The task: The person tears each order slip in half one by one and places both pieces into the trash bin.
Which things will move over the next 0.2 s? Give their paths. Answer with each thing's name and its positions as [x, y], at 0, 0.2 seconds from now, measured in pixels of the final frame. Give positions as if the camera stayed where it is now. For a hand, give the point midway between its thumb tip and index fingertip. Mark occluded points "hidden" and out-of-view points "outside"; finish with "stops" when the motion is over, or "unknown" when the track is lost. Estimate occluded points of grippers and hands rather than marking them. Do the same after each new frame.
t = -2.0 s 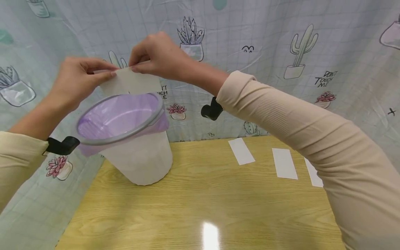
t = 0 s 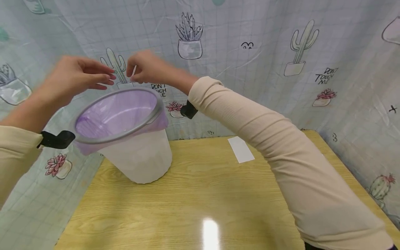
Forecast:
left hand: [113, 75] [125, 79]
right hand: [128, 78] [137, 76]

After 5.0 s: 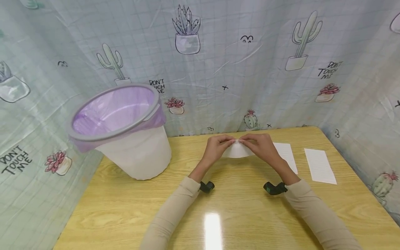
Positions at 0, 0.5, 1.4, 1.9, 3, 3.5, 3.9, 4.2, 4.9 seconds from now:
white paper order slip: [238, 149] [239, 150] [234, 151] [236, 156] [199, 145] [195, 143] [191, 142] [186, 141] [178, 138]
torn half of white order slip: hidden hidden hidden hidden [261, 140] [262, 138] [261, 136] [259, 137] [247, 136]
left hand: [234, 140] [234, 139] [225, 143] [220, 142] [193, 132] [191, 128] [188, 127] [184, 127] [174, 123]
right hand: [239, 141] [241, 140] [244, 142] [248, 142] [265, 133] [265, 131] [265, 129] [261, 130] [249, 128]

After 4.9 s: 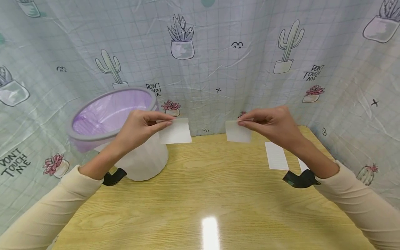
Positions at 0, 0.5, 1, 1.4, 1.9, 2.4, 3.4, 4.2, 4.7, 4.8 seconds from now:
white paper order slip: [176, 132] [174, 130] [173, 127] [170, 125] [164, 116] [151, 104] [132, 92] [115, 82] [104, 81] [101, 82]
torn half of white order slip: [238, 132] [233, 132] [229, 132] [225, 133] [221, 133] [213, 127] [188, 113] [151, 93] [130, 87] [126, 84]
left hand: [171, 123] [169, 122] [167, 118] [165, 115] [159, 106] [145, 95] [124, 82] [107, 70] [96, 69] [96, 70]
right hand: [240, 125] [235, 125] [230, 126] [227, 126] [222, 125] [215, 119] [190, 104] [149, 83] [124, 72] [120, 71]

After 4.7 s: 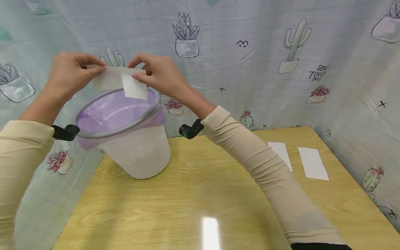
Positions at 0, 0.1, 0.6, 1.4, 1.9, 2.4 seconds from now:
white paper order slip: [109, 79] [106, 79] [106, 81] [106, 88] hidden hidden
torn half of white order slip: [134, 85] [131, 82] [132, 90] [128, 90] hidden hidden
left hand: [102, 66] [102, 68] [100, 70] [104, 75] [113, 75] [139, 83]
right hand: [129, 70] [125, 69] [124, 84] [118, 78] [136, 80] [171, 83]

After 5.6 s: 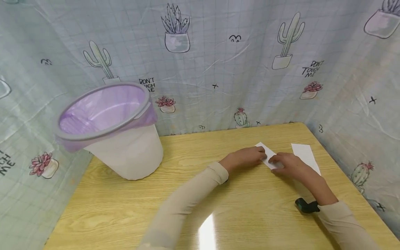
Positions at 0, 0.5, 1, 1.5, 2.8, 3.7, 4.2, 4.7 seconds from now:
white paper order slip: [269, 156] [270, 159] [270, 158] [268, 155] [263, 157] [265, 155] [263, 157] [258, 156]
left hand: [263, 161] [264, 160] [263, 157] [262, 157] [260, 148] [260, 141] [252, 148] [241, 146]
right hand: [270, 167] [272, 166] [272, 165] [273, 160] [269, 150] [271, 143] [273, 149] [269, 145]

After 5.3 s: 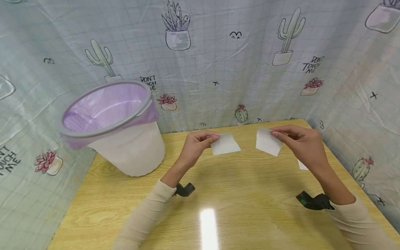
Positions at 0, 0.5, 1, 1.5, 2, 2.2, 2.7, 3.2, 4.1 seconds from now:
white paper order slip: [225, 144] [221, 145] [208, 144] [186, 144] [171, 143] [170, 140] [176, 134] [167, 127] [141, 115]
torn half of white order slip: [268, 142] [266, 144] [256, 144] [249, 143] [240, 137] [240, 134] [243, 133] [238, 124] [184, 107]
left hand: [218, 137] [215, 137] [201, 137] [183, 136] [169, 135] [167, 132] [173, 126] [165, 118] [137, 103]
right hand: [273, 133] [271, 136] [259, 136] [251, 134] [240, 131] [239, 127] [242, 125] [234, 116] [180, 97]

